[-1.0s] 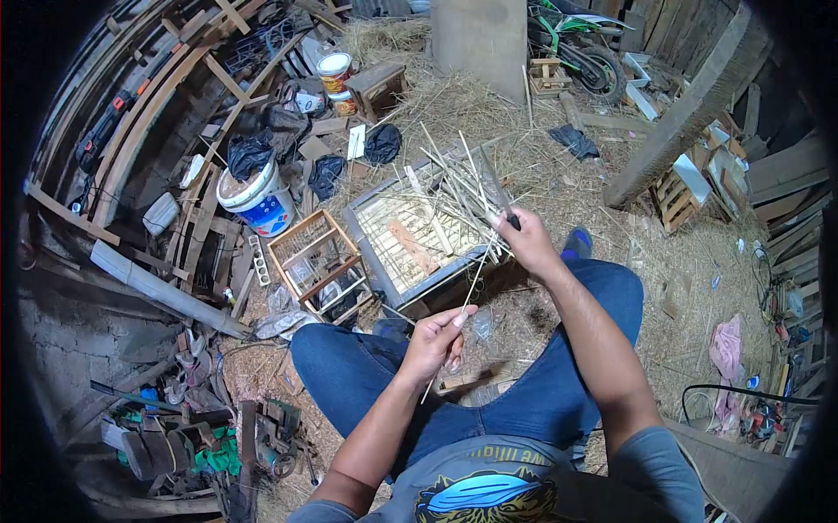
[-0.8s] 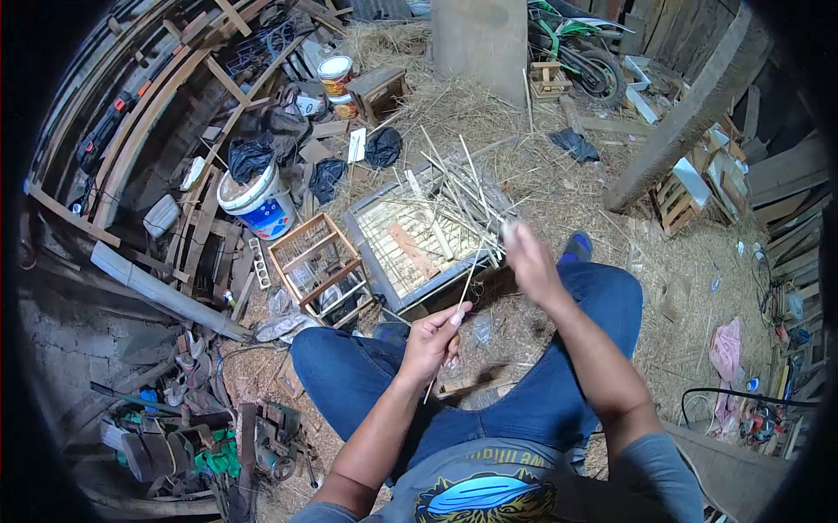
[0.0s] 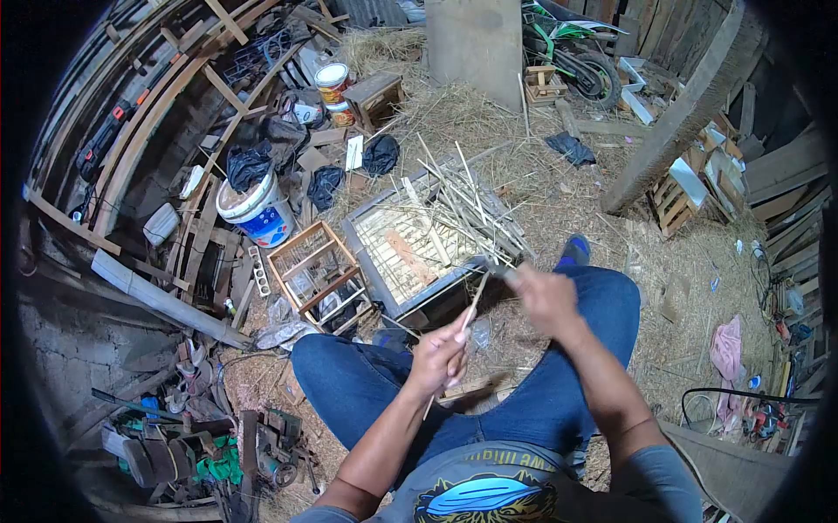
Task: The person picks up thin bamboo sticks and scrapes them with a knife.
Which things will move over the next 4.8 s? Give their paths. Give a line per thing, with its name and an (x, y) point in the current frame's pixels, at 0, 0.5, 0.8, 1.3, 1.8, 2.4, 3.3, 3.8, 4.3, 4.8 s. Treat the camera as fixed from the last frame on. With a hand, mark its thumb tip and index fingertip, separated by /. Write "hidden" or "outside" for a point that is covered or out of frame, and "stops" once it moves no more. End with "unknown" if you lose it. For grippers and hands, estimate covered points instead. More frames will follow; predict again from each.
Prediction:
knife with dark blade: (505, 273) (502, 298) (460, 335) (468, 326) (470, 325) (477, 314) (499, 287) (470, 324) (474, 326) (476, 309)
left hand: (466, 333)/(476, 312) (455, 330)/(462, 303) (463, 340)/(471, 315) (466, 342)/(475, 320) (465, 337)/(474, 313) (460, 332)/(470, 311) (472, 341)/(481, 320) (464, 328)/(476, 310) (464, 335)/(474, 316) (452, 333)/(465, 314)
right hand: (515, 278)/(523, 282) (507, 303)/(511, 307) (478, 339)/(490, 334) (485, 329)/(495, 328) (487, 329)/(495, 326) (492, 316)/(502, 316) (484, 298)/(487, 301) (486, 327)/(499, 326) (490, 327)/(502, 326) (489, 310)/(500, 310)

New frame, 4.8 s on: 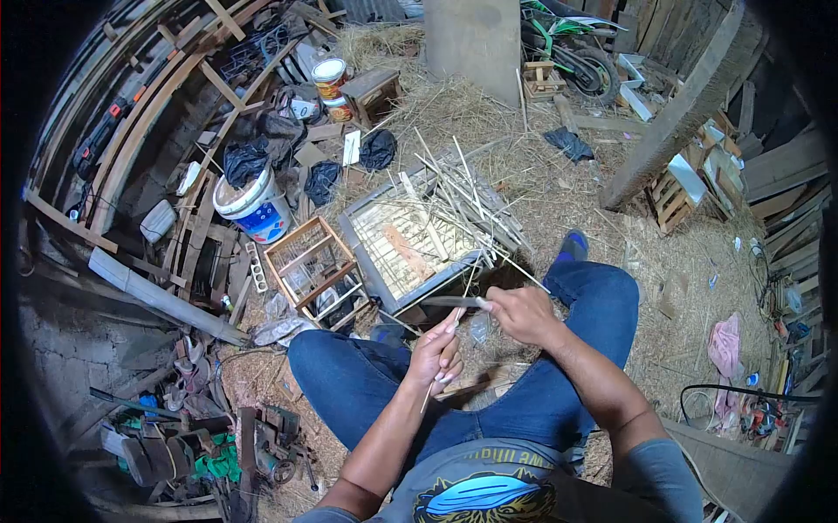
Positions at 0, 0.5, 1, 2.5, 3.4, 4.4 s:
thin bamboo stick: (454, 324) (460, 329) (456, 317) (471, 332) (471, 331) (480, 318)
knife with dark blade: (474, 303) (499, 257) (458, 322) (512, 272) (509, 285) (477, 321)
left hand: (450, 328)/(462, 309) (453, 335)/(469, 313) (451, 325)/(462, 305) (460, 346)/(475, 325) (460, 344)/(475, 317) (477, 331)/(483, 306)
right hand: (487, 305)/(498, 305) (489, 269)/(492, 285) (475, 327)/(487, 326) (520, 287)/(529, 290) (520, 294)/(528, 296) (493, 325)/(495, 320)

